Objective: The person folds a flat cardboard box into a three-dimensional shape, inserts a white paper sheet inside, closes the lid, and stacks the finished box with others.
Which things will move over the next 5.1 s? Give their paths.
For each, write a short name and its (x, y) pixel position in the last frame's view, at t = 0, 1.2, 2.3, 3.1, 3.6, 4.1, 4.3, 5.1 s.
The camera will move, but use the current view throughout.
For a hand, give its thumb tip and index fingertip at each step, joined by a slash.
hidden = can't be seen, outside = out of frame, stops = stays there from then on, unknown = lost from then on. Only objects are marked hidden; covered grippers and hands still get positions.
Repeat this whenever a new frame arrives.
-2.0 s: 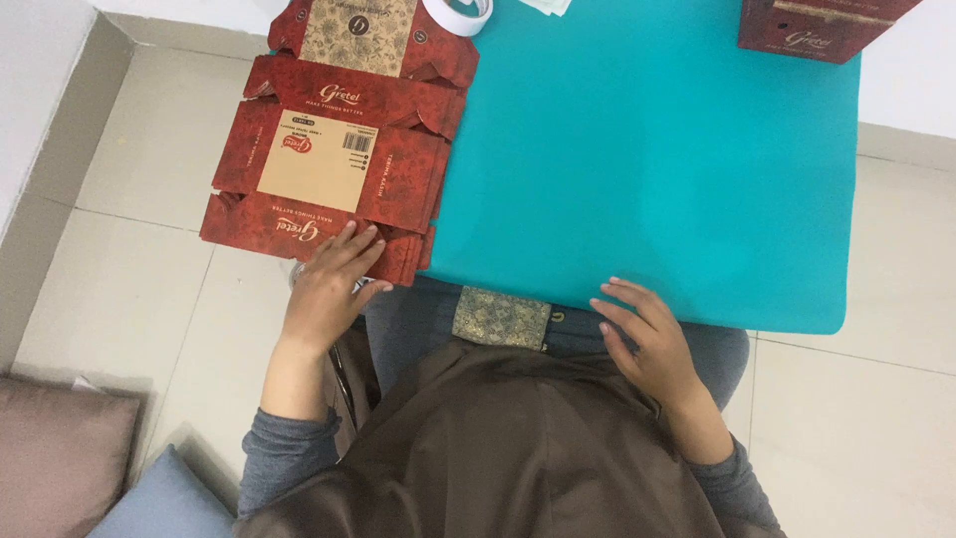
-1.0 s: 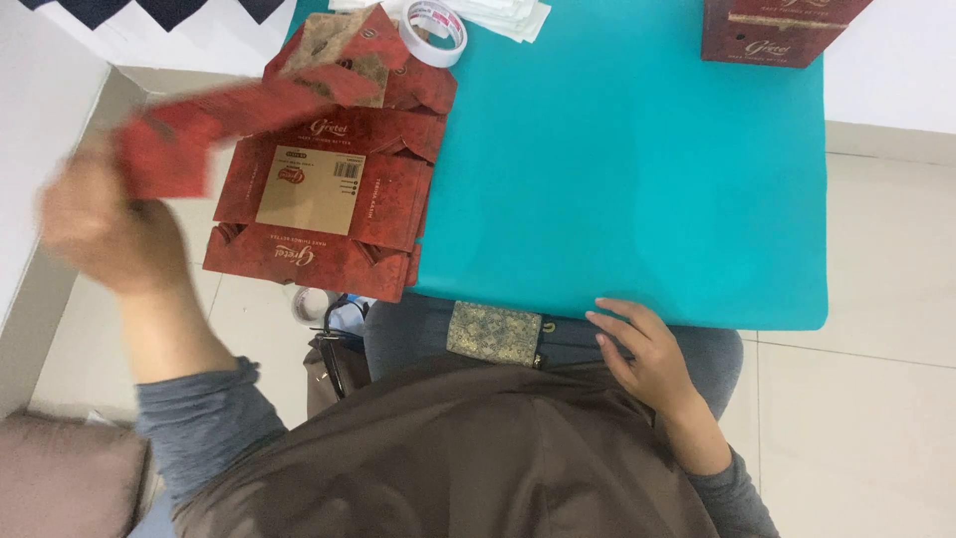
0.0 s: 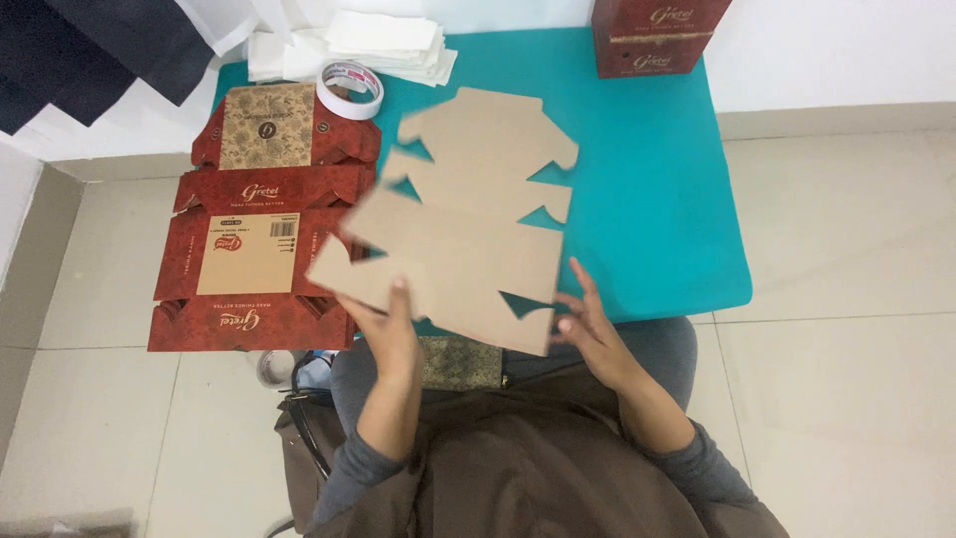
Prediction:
red and tan cardboard box blank: (466, 217) (518, 165) (514, 165) (526, 170) (524, 166) (524, 168) (525, 169) (512, 198)
left hand: (410, 270)/(332, 274) (538, 294)/(547, 270) (539, 300)/(550, 263) (457, 312)/(435, 270) (496, 308)/(468, 247) (515, 299)/(500, 245) (516, 318)/(516, 269) (476, 324)/(482, 310)
right hand: (557, 320)/(568, 260) (597, 275)/(634, 226) (550, 327)/(561, 277) (601, 279)/(603, 251) (537, 300)/(550, 257) (537, 302)/(550, 257) (539, 305)/(551, 259) (624, 262)/(640, 228)

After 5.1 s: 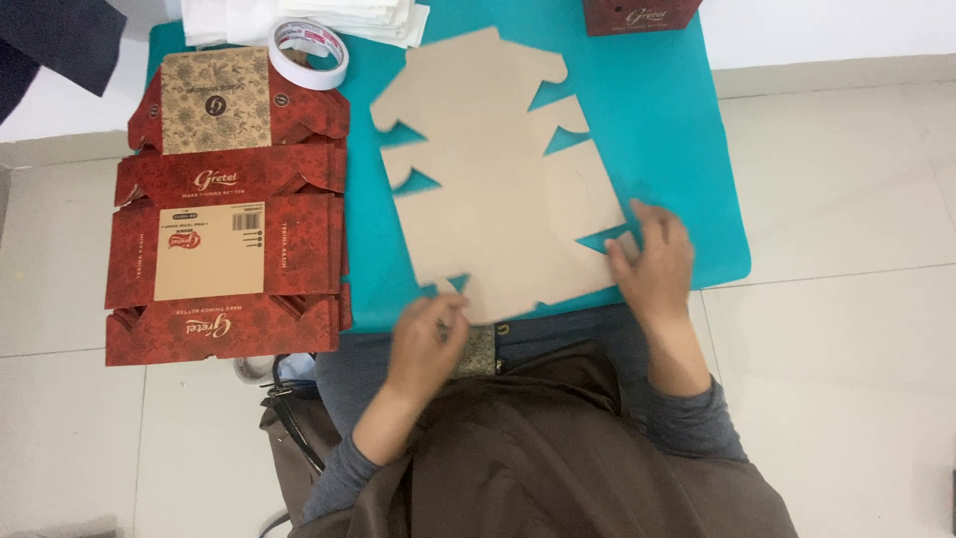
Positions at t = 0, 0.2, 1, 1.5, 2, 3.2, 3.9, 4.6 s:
red and tan cardboard box blank: (496, 176) (509, 191) (484, 161) (481, 159) (479, 160) (489, 161) (517, 177) (501, 187)
left hand: (462, 315)/(468, 300) (505, 346)/(515, 329) (523, 308)/(532, 272) (530, 294)/(519, 244) (521, 292)/(509, 241) (462, 214)/(450, 171) (492, 250)/(483, 242) (540, 234)/(531, 191)
right hand: (616, 241)/(634, 204) (648, 259)/(681, 222) (584, 233)/(595, 187) (533, 265)/(525, 212) (521, 311)/(522, 246) (545, 284)/(560, 236) (619, 197)/(621, 173) (579, 154)/(572, 124)

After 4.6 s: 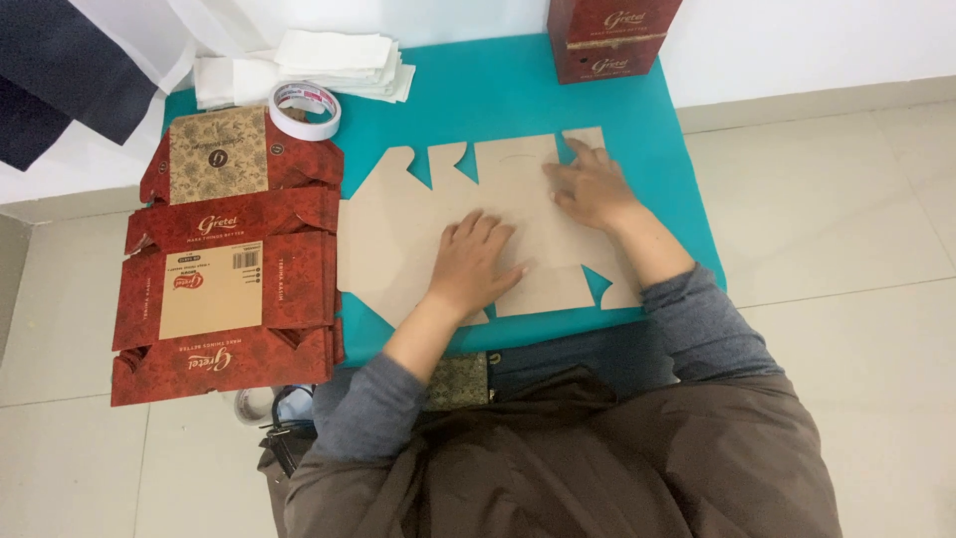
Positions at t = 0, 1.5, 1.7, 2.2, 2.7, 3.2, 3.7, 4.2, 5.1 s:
red and tan cardboard box blank: (485, 227) (480, 229) (480, 228) (481, 233) (503, 214) (491, 213) (453, 202) stops
left hand: (522, 267)/(511, 229) (526, 264)/(536, 228) (525, 265)/(536, 226) (410, 258)/(390, 220) (397, 271)/(371, 232) (400, 318)/(395, 286) (493, 352)/(502, 319) (481, 286)/(475, 239) (482, 284)/(470, 224)
right hand: (556, 194)/(547, 168) (541, 253)/(551, 203) (538, 327)/(553, 268) (570, 277)/(579, 249) (662, 227)/(649, 198) (621, 149)/(596, 134) (561, 189)/(554, 153) (525, 258)/(527, 198) (494, 294)/(499, 250)

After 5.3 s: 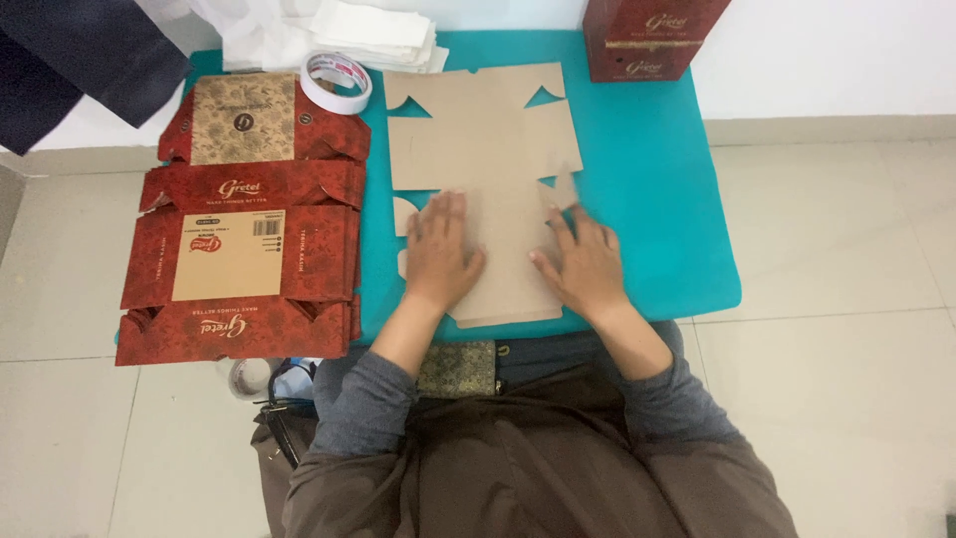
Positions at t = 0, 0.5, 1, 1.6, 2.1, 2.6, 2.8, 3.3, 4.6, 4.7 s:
left hand: (479, 250)/(460, 193) (436, 239)/(409, 187) (471, 228)/(450, 192) (489, 288)/(492, 255) (512, 320)/(524, 281) (511, 321)/(520, 281) (512, 321)/(515, 282) (436, 323)/(400, 284) (428, 289)/(416, 244) (457, 311)/(465, 286)
right hand: (534, 252)/(551, 213) (536, 265)/(557, 226) (535, 267)/(557, 227) (566, 262)/(590, 215) (534, 350)/(527, 289) (527, 338)/(529, 278) (522, 348)/(520, 293) (550, 318)/(571, 272) (543, 308)/(541, 302) (542, 300)/(539, 293)

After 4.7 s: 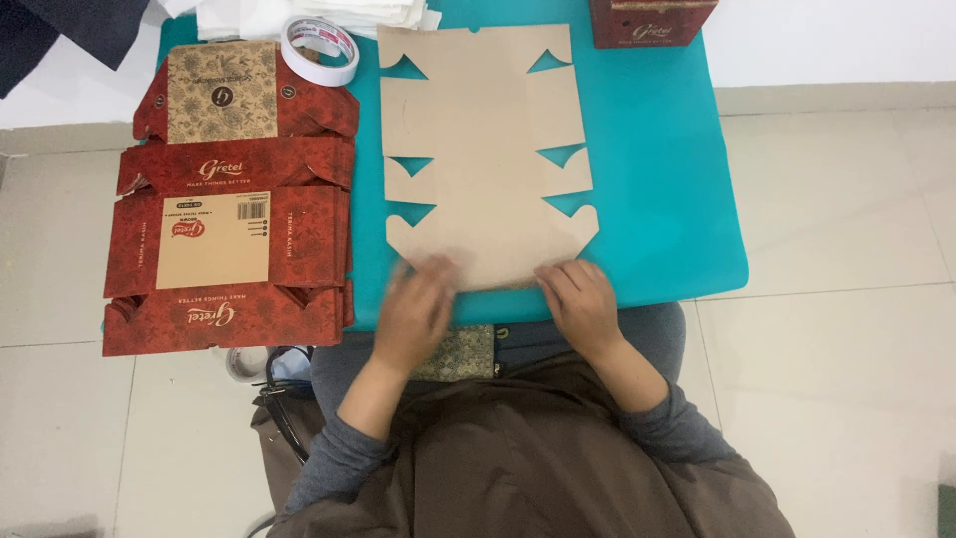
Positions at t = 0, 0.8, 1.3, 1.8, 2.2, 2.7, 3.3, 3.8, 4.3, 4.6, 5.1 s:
red and tan cardboard box blank: (485, 154) (485, 153) (524, 196) (567, 176) (532, 174) (518, 177) (522, 180) (513, 183) (548, 172) (505, 178) (490, 179)
left hand: (452, 294)/(460, 268) (460, 302)/(461, 271) (587, 394)/(587, 376) (526, 282)/(529, 242) (541, 280)/(536, 241) (555, 275)/(548, 225) (557, 272)/(545, 219) (537, 276)/(522, 203) (488, 266)/(480, 228) (490, 264)/(473, 219) (469, 272)/(479, 234)
right hand: (539, 281)/(537, 274) (525, 306)/(526, 270) (678, 266)/(672, 269) (714, 162)/(726, 94) (580, 158)/(586, 99) (582, 280)/(585, 215) (563, 197)/(582, 137) (532, 253)/(566, 185) (665, 175)/(646, 193) (526, 211)/(530, 206) (531, 272)/(535, 215)

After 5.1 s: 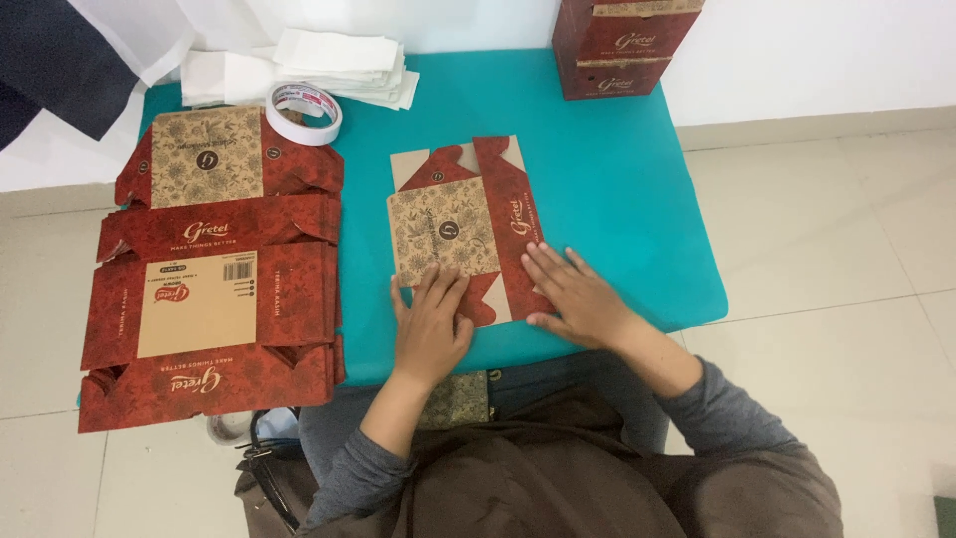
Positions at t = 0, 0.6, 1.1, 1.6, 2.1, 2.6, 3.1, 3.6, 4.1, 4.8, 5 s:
red and tan cardboard box blank: (475, 229) (474, 230) (469, 233) (467, 227) (486, 243) (508, 224) (500, 238) (493, 230) stops
left hand: (459, 320)/(467, 282) (457, 311)/(452, 269) (426, 300)/(391, 255) (409, 309)/(373, 267) (326, 296)/(317, 261) (394, 314)/(392, 268) (401, 329)/(369, 283) (457, 330)/(463, 292) (446, 349)/(429, 285) (422, 336)/(425, 305) (418, 316)/(422, 278)
right hand: (521, 317)/(520, 260) (507, 268)/(516, 213) (485, 328)/(481, 306) (479, 334)/(489, 284) (604, 313)/(566, 256) (604, 229)/(584, 186) (606, 259)/(622, 232) (549, 315)/(558, 256) (550, 355)/(564, 284) (578, 320)/(569, 297) (569, 297)/(561, 275)

